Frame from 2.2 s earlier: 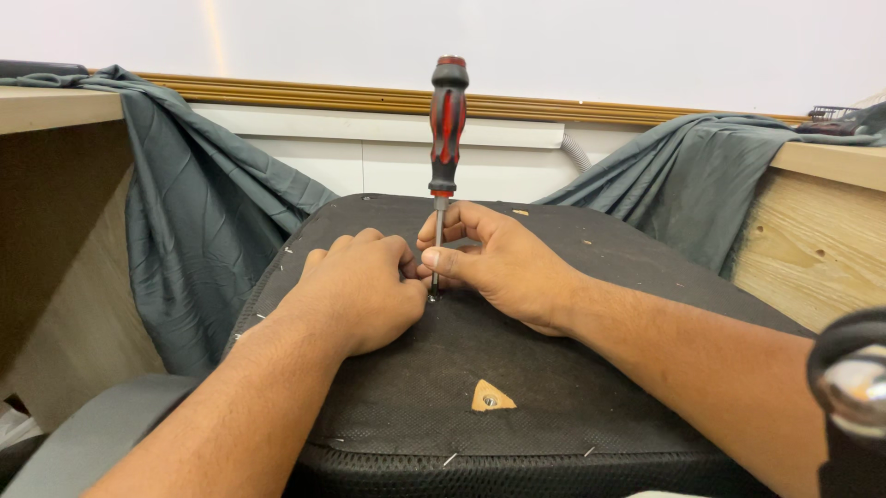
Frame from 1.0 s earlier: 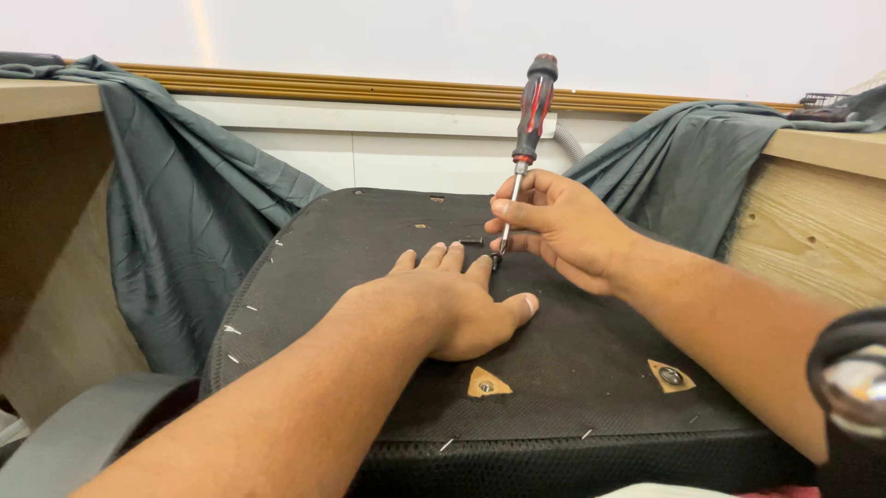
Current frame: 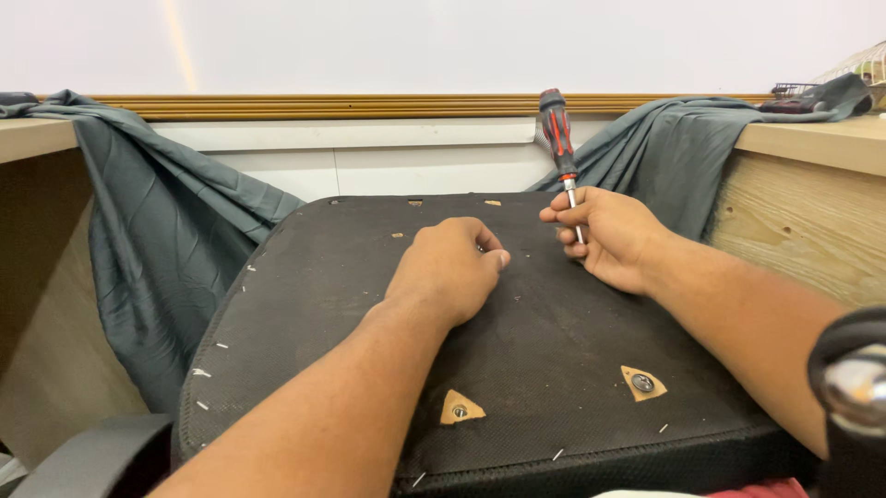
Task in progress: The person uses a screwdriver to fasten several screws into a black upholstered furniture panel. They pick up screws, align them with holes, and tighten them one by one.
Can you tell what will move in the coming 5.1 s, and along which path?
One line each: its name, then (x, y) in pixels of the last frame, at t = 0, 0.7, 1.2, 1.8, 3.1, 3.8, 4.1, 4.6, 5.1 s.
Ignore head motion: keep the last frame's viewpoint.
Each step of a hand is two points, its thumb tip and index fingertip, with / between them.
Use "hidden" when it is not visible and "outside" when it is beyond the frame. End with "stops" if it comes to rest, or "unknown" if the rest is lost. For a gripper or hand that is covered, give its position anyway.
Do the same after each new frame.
red and black screwdriver: (565, 162) (633, 156) (634, 168) (601, 163) (634, 122) (612, 131) (606, 129) stops
left hand: (503, 257)/(493, 259) (614, 276)/(613, 278) (572, 283)/(582, 267) (481, 259)/(492, 242) (565, 199)/(556, 189) (572, 213)/(559, 219) (571, 213)/(560, 220) (576, 220)/(560, 221) (570, 235)/(559, 216)
right hand: (562, 212)/(558, 205) (653, 138)/(615, 189) (639, 153)/(603, 198) (612, 149)/(582, 190) (639, 127)/(604, 148) (606, 134)/(584, 147) (596, 138)/(580, 137) (587, 149)/(576, 147) (582, 151)/(576, 139)

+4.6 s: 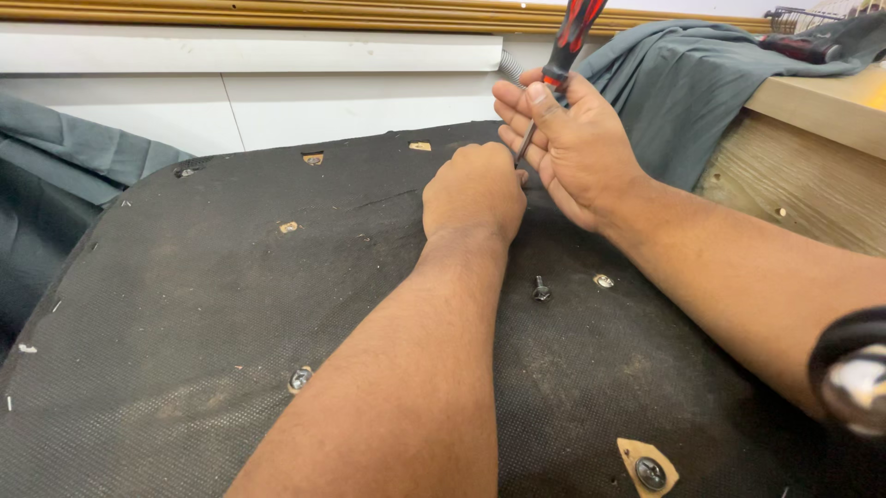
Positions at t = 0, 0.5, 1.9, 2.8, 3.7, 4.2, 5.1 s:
red and black screwdriver: (559, 64) (560, 58) (555, 59) (521, 71) (534, 72) (531, 79) (551, 78)
left hand: (522, 181)/(502, 180) (514, 199)/(500, 174) (511, 183)/(496, 176) (509, 190)/(490, 176) (498, 208)/(493, 193) (497, 209)/(484, 196) (501, 215)/(483, 206)
right hand: (541, 86)/(525, 82) (534, 89)/(526, 70) (522, 107)/(527, 96) (493, 145)/(491, 128) (509, 147)/(494, 125) (508, 155)/(497, 135) (517, 133)/(507, 122)

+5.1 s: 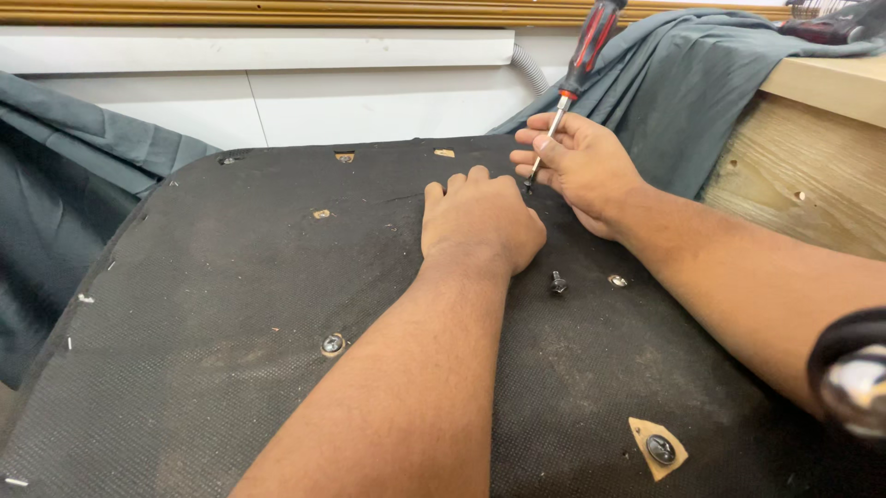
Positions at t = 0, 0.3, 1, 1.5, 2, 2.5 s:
red and black screwdriver: (572, 83) (566, 82) (582, 89) (597, 80) (411, 144) (435, 160)
left hand: (521, 217)/(504, 209) (522, 217)/(503, 206) (524, 218)/(503, 207) (521, 219)/(503, 201) (428, 126)/(413, 139) (442, 194)/(416, 160)
right hand: (537, 137)/(528, 126) (532, 144)/(528, 132) (539, 145)/(541, 143) (539, 134)/(541, 127) (494, 182)/(476, 175) (531, 200)/(523, 181)

